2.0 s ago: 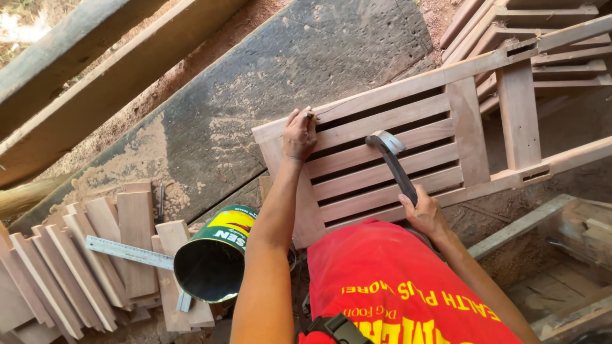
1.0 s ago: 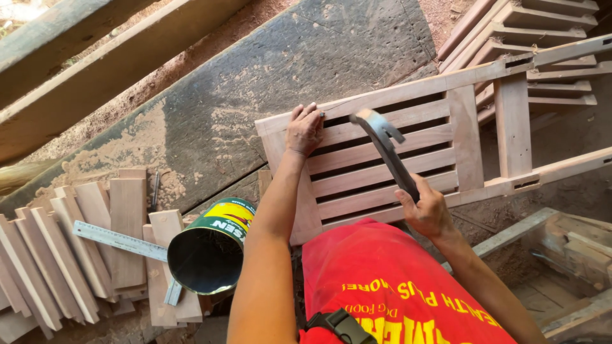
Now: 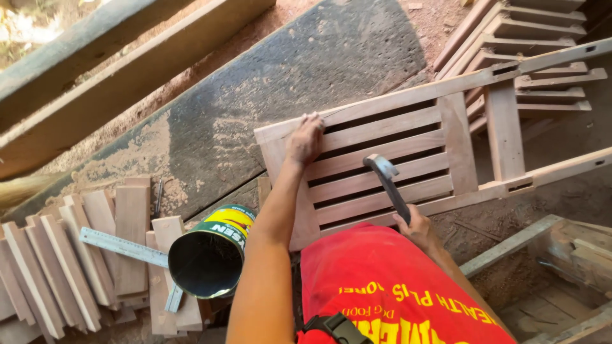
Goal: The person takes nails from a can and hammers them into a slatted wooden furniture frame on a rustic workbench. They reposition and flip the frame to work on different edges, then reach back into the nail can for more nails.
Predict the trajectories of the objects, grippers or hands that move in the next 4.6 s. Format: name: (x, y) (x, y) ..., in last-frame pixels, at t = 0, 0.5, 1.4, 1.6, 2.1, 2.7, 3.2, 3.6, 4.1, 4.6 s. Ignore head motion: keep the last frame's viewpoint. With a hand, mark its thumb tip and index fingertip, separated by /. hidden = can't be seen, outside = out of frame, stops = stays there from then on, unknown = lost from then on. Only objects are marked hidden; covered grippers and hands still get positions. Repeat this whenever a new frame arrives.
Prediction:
claw hammer with black handle: (391, 189) (392, 193) (369, 198) (369, 199) (369, 201) (367, 197) (364, 202) (301, 213) (216, 204) (221, 213)
slatted wooden chair frame: (427, 152) (427, 152) (427, 152) (427, 152) (427, 152) (427, 152) (427, 152) (427, 152) (407, 162) (402, 163)
left hand: (321, 126)/(320, 121) (313, 155)/(310, 151) (217, 245)/(214, 242) (274, 208)/(268, 202) (352, 140)/(331, 117) (307, 169)/(282, 152) (326, 224)/(298, 210) (336, 233)/(304, 205) (311, 239)/(295, 212) (311, 242)/(291, 214)
right hand: (393, 219)/(399, 211) (388, 220)/(396, 205) (385, 212)/(385, 189) (384, 213)/(383, 190) (382, 214)/(382, 191) (381, 212)/(380, 189) (379, 216)/(378, 191) (316, 210)/(312, 182) (267, 215)/(261, 195) (423, 206)/(432, 205)

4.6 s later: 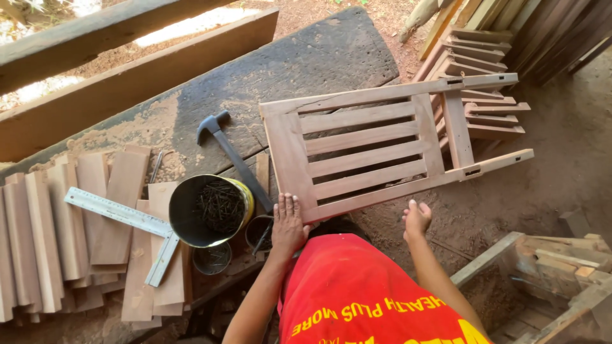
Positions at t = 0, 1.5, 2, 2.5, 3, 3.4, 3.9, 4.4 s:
slatted wooden chair frame: (397, 140) (411, 138) (396, 131) (390, 126) stops
left hand: (311, 228)/(294, 198) (303, 219)/(274, 212) (322, 212)/(295, 203) (309, 223)/(295, 215) (199, 281)/(194, 279) (215, 216)/(218, 213) (286, 253)/(288, 253) (277, 236)/(280, 235)
right hand: (412, 199)/(419, 201) (437, 163)/(423, 174) (431, 156)/(417, 167) (404, 165)/(402, 168) (413, 174)/(423, 176) (401, 181)/(411, 172) (378, 185)/(379, 179) (334, 185)/(331, 179)

